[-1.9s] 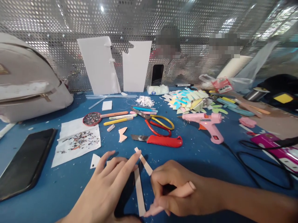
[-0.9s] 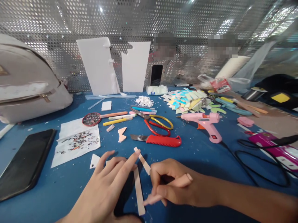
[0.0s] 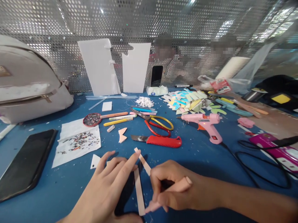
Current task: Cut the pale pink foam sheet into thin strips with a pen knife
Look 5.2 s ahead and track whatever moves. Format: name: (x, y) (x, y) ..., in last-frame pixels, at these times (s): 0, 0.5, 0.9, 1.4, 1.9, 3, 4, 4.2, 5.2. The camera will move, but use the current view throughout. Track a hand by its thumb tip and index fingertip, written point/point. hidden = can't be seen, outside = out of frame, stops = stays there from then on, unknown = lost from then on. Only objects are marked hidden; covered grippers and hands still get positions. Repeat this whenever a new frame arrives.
peach-pink marker pen: (169, 196) (172, 178) (181, 162) (179, 161) (181, 165) (173, 195) (177, 208) (173, 200) (172, 203)
longer pale pink foam strip: (139, 191) (140, 191) (138, 184) (137, 182) (144, 205) stops
left hand: (143, 215)/(139, 153) (131, 203)/(140, 155) (126, 196)/(143, 158) (128, 186)/(139, 151) (124, 186)/(143, 158) (133, 186)/(135, 145) (133, 183)/(135, 145) stops
right hand: (153, 201)/(158, 198) (159, 165)/(165, 177) (169, 146)/(172, 162) (167, 145)/(168, 161) (171, 148)/(168, 167) (156, 195)/(165, 201) (160, 205)/(173, 211) (158, 200)/(168, 205) (159, 207)/(164, 212)

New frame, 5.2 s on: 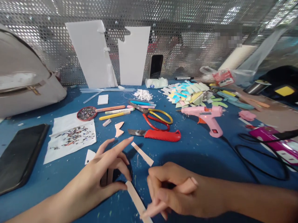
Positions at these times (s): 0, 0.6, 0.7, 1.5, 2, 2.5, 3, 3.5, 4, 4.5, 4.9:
peach-pink marker pen: (170, 199) (169, 192) (167, 192) (175, 204) (173, 204) (175, 201) (174, 199) (174, 198) (178, 200) (174, 195) (177, 200)
right hand: (156, 202)/(162, 207) (151, 189)/(160, 196) (151, 194)/(160, 195) (155, 204)/(168, 209) (155, 207)/(167, 208) (155, 201)/(171, 206) (151, 198)/(169, 200) (152, 198)/(169, 204) (153, 199)/(173, 207) (153, 190)/(170, 204) (153, 193)/(170, 206)

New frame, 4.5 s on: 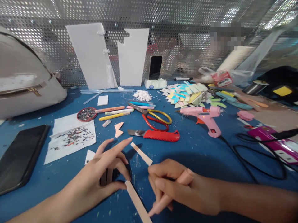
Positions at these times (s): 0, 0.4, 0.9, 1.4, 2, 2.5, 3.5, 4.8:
peach-pink marker pen: (171, 194) (175, 199) (173, 199) (172, 196) (172, 196) (165, 188) (165, 190) (165, 186)
right hand: (151, 188)/(168, 203) (151, 192)/(168, 204) (151, 193)/(167, 205) (149, 188)/(166, 202) (149, 186)/(166, 199) (145, 189)/(152, 190) (144, 203)/(153, 198) (145, 183)/(156, 192)

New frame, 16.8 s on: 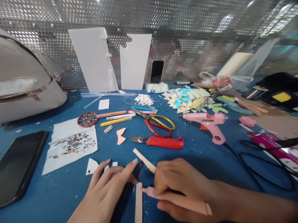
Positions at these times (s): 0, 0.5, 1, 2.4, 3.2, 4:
peach-pink marker pen: (177, 199) (176, 196) (180, 170) (186, 180) (179, 210) (178, 206)
longer pale pink foam strip: hidden (139, 202) (138, 205) (138, 201) (138, 211) (138, 205)
right hand: (158, 208)/(159, 205) (157, 200)/(160, 199) (163, 161)/(166, 167) (173, 186)/(163, 180) (159, 220)/outside (157, 212)/(161, 221)

